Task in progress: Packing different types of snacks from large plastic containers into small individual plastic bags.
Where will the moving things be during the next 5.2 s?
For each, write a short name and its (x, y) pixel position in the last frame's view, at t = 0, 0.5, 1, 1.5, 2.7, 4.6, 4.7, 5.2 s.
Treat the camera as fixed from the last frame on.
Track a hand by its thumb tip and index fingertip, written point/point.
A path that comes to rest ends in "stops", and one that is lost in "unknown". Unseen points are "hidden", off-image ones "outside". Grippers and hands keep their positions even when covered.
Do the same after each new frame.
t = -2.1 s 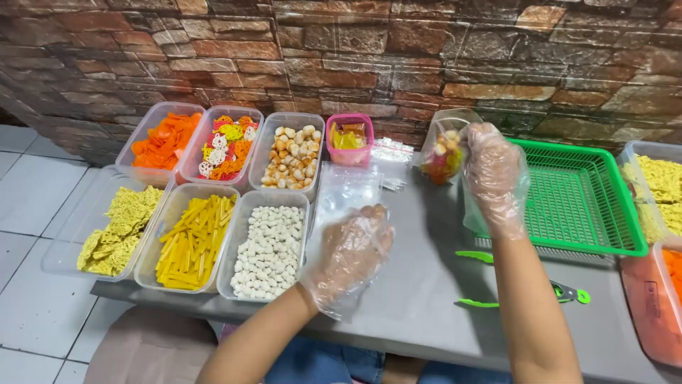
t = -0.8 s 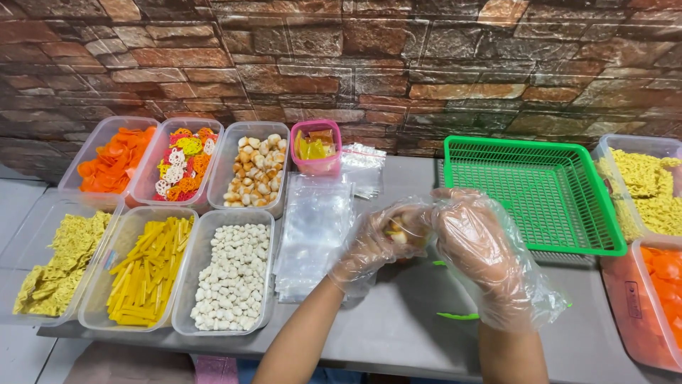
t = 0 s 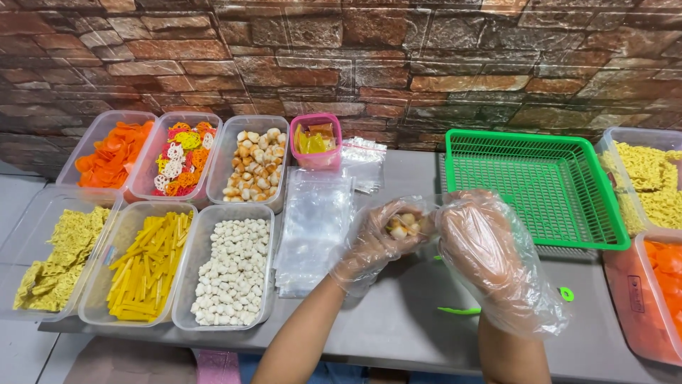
clear plastic bag of mixed snacks: (405, 226) (400, 226) (398, 225) (397, 223) (398, 224) (396, 219) (389, 213) (361, 196)
left hand: (426, 240)/(422, 209) (430, 240)/(426, 212) (390, 219)/(421, 227) (429, 231)/(424, 208) (427, 225)/(422, 204) (389, 191)/(399, 189) (374, 175)/(379, 183) (319, 173)/(334, 167)
right hand: (446, 221)/(448, 222) (455, 219)/(449, 193) (425, 227)/(427, 212) (415, 216)/(418, 226) (437, 221)/(436, 230) (444, 199)/(415, 183) (445, 194)/(420, 173) (412, 203)/(414, 200)

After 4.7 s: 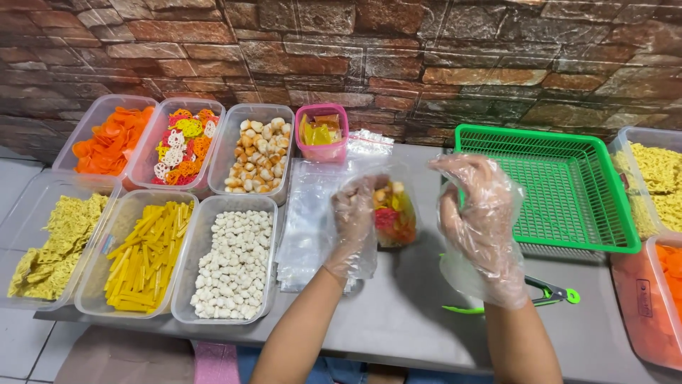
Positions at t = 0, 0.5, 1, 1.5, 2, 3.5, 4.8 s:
clear plastic bag of mixed snacks: (392, 209) (364, 191) (374, 194) (371, 186) (396, 197) (424, 174) (427, 205)
left hand: (379, 170)/(383, 178) (322, 167)/(337, 160) (332, 165)/(353, 179) (393, 199)/(374, 162) (430, 203)/(400, 184) (405, 212)/(403, 210) (387, 206)/(386, 210)
right hand: (453, 192)/(428, 170) (416, 199)/(418, 197) (412, 198)/(411, 197) (399, 202)/(388, 206) (437, 203)/(425, 206) (437, 182)/(420, 193) (393, 240)/(399, 196)

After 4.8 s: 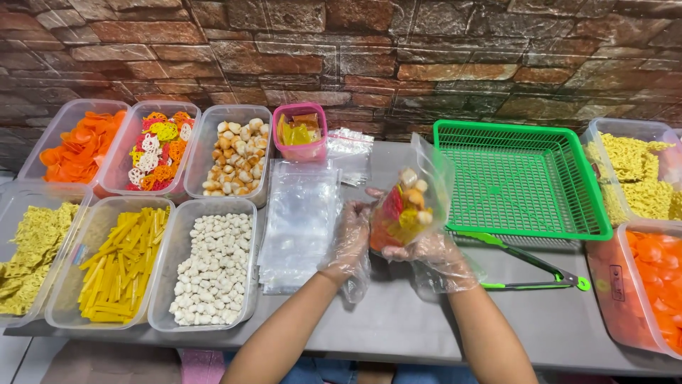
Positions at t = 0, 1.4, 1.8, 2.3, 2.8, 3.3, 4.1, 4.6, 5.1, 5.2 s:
clear plastic bag of mixed snacks: (409, 203) (370, 176) (371, 178) (360, 201) (385, 198) (372, 196) (375, 204) (376, 199) (380, 210) (378, 208)
left hand: (370, 205)/(370, 209) (397, 206)/(375, 181) (396, 213)/(367, 186) (410, 230)/(382, 187) (407, 232)/(360, 176) (404, 220)/(373, 188) (408, 227)/(379, 188) (404, 218)/(377, 184) (386, 214)/(374, 198) (395, 218)/(369, 184)
right hand: (376, 240)/(381, 195) (393, 203)/(394, 170) (367, 257)/(388, 173) (378, 250)/(386, 191) (373, 244)/(361, 200) (395, 204)/(384, 195) (367, 244)/(371, 190) (382, 253)/(390, 190) (364, 245)/(378, 203) (368, 242)/(385, 202)

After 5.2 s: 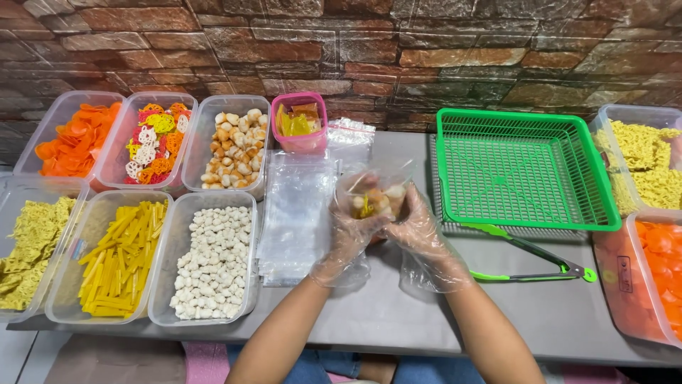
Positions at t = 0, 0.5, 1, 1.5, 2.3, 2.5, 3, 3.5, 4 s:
clear plastic bag of mixed snacks: (378, 201) (380, 201) (385, 198) (373, 203) (382, 189) (382, 188) (388, 200) (387, 203) (393, 207)
left hand: (396, 211)/(369, 177) (396, 209)/(373, 173) (400, 204)/(380, 177) (390, 198)/(364, 184) (408, 211)/(374, 161) (408, 226)/(372, 165) (414, 237)/(369, 174) (409, 211)/(389, 178) (413, 228)/(391, 198)
right hand: (369, 235)/(386, 195) (383, 227)/(394, 189) (382, 213)/(393, 184) (379, 228)/(386, 175) (366, 241)/(396, 173) (364, 230)/(381, 171) (386, 230)/(385, 177) (406, 224)/(397, 173) (439, 215)/(436, 180)

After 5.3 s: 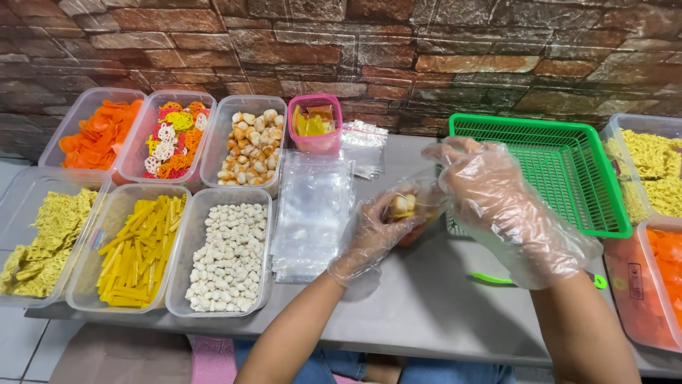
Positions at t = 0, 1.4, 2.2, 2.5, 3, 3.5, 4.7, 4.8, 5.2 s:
clear plastic bag of mixed snacks: (410, 207) (405, 214) (402, 212) (405, 212) (406, 212) (401, 213) (402, 219) stops
left hand: (427, 222)/(415, 189) (427, 215)/(420, 196) (427, 219)/(418, 204) (426, 216)/(418, 195) (423, 217)/(417, 197) (423, 215)/(418, 193) (402, 211)/(400, 210) (406, 210)/(404, 205) (411, 205)/(409, 203)
right hand: (460, 199)/(451, 199) (442, 216)/(431, 197) (431, 216)/(424, 213) (455, 208)/(438, 209) (450, 211)/(443, 209) (434, 219)/(433, 205) (425, 203)/(424, 197) (431, 206)/(426, 203) (437, 208)/(427, 208)

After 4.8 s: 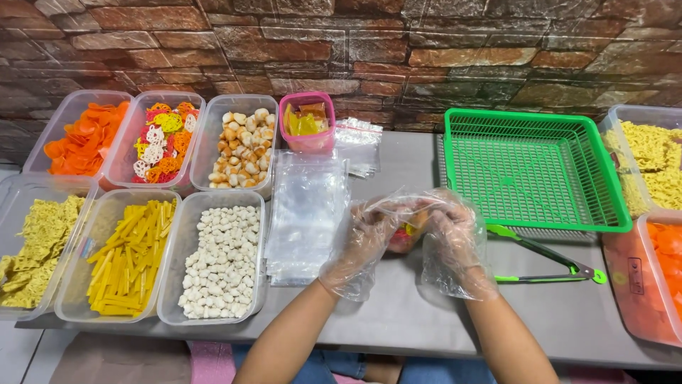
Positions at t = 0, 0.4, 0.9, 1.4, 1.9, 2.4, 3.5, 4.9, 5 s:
clear plastic bag of mixed snacks: (405, 222) (406, 221) (402, 228) (388, 221) (396, 225) (392, 207) (409, 206) (415, 181) (419, 171)
left hand: (404, 211)/(403, 206) (409, 206)/(408, 204) (402, 196)/(410, 204) (369, 179)/(379, 181) (407, 208)/(404, 184) (358, 210)/(364, 189) (413, 232)/(403, 183) (385, 201)/(379, 176) (388, 201)/(377, 176)
right hand: (430, 208)/(425, 203) (436, 209)/(426, 209) (435, 201)/(429, 201) (411, 200)/(405, 207) (418, 197)/(403, 202) (367, 246)/(419, 184) (435, 204)/(432, 195) (442, 172)/(445, 164) (448, 162)/(451, 155)

